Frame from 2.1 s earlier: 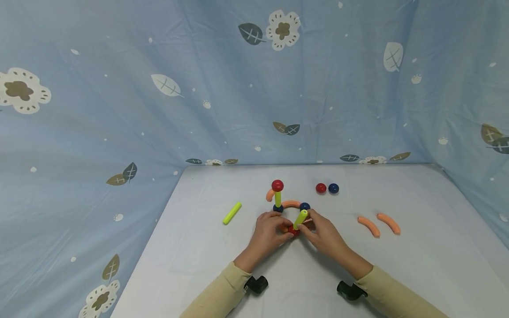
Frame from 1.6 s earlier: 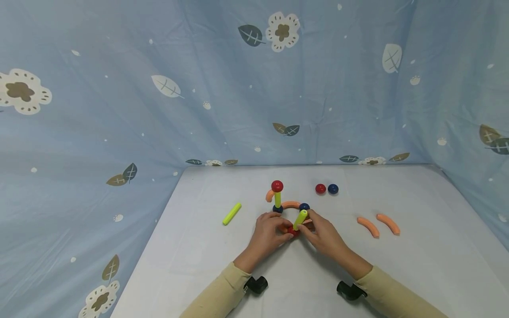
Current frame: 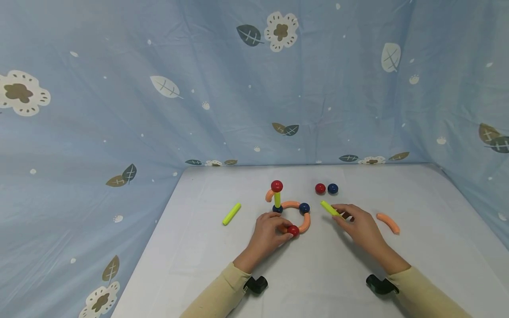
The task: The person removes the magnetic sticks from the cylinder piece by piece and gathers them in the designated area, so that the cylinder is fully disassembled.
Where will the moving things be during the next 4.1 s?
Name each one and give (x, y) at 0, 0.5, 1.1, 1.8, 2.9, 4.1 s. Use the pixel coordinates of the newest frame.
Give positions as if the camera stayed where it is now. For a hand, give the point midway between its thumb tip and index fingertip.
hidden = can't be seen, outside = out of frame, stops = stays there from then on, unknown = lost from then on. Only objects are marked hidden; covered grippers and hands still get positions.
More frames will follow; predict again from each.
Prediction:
yellow-green straight magnetic stick: (330, 208) (347, 206) stops
right hand: (334, 215) (350, 210) (353, 207) (354, 207) (343, 209) (306, 211)

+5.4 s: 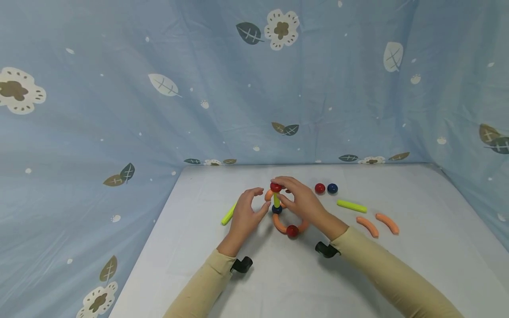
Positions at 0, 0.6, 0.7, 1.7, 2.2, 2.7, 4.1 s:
orange curved magnetic stick: (268, 194) (268, 194) (269, 194) (269, 195) (261, 206) (249, 215) (236, 220)
left hand: (265, 196) (266, 197) (267, 197) (268, 197) (260, 206) (248, 213) (237, 218)

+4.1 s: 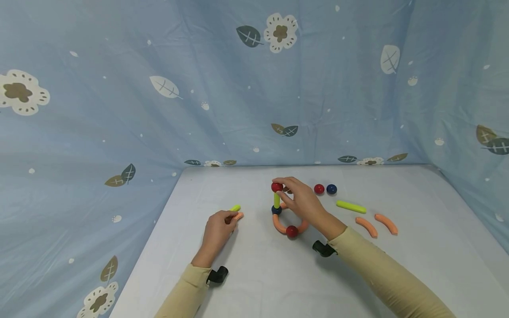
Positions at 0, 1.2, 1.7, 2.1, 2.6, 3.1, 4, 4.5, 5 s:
red magnetic ball: hidden (276, 187) (276, 187) (276, 187) (277, 187) (277, 188) (280, 188) (286, 187) (301, 186)
left hand: (237, 218) (239, 214) (254, 212) (265, 208) (275, 201) stops

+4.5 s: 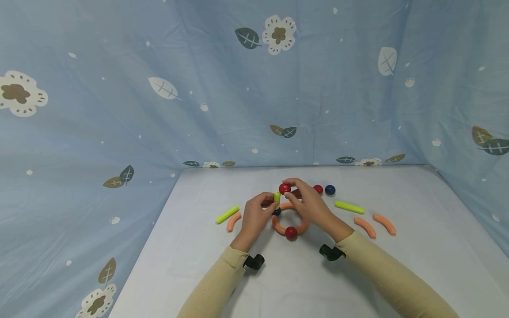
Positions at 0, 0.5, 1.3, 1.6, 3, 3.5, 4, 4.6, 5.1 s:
red magnetic ball: (285, 188) (300, 187) (307, 188) stops
left hand: (276, 201) (276, 202) (276, 201) (276, 201) (276, 203) (278, 208) (280, 212) stops
right hand: (283, 190) (298, 188) (305, 190) (305, 190) (304, 199) (295, 211) (287, 220) (281, 222) (280, 223)

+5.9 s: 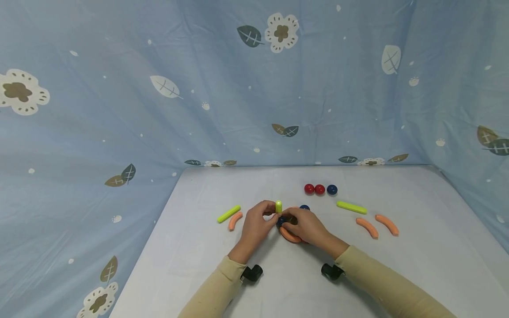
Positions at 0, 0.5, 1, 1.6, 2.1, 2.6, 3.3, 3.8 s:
yellow-green straight magnetic stick: (278, 208) (266, 203) (240, 201) (215, 203) (211, 209) (211, 213) stops
left hand: (278, 212) (265, 208) (237, 205) (211, 206) (206, 213) (205, 216) (206, 215) (210, 212)
right hand: (281, 223) (281, 223) (281, 224) (281, 223) (281, 224) (281, 224) (287, 225) (299, 227)

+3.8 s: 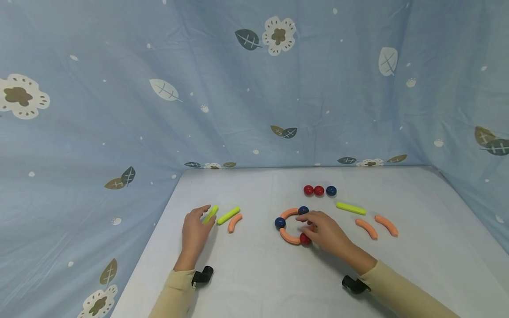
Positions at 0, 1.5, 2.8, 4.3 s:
left hand: (210, 214) (280, 227) stops
right hand: (298, 228) (302, 241) (302, 240) (310, 225)

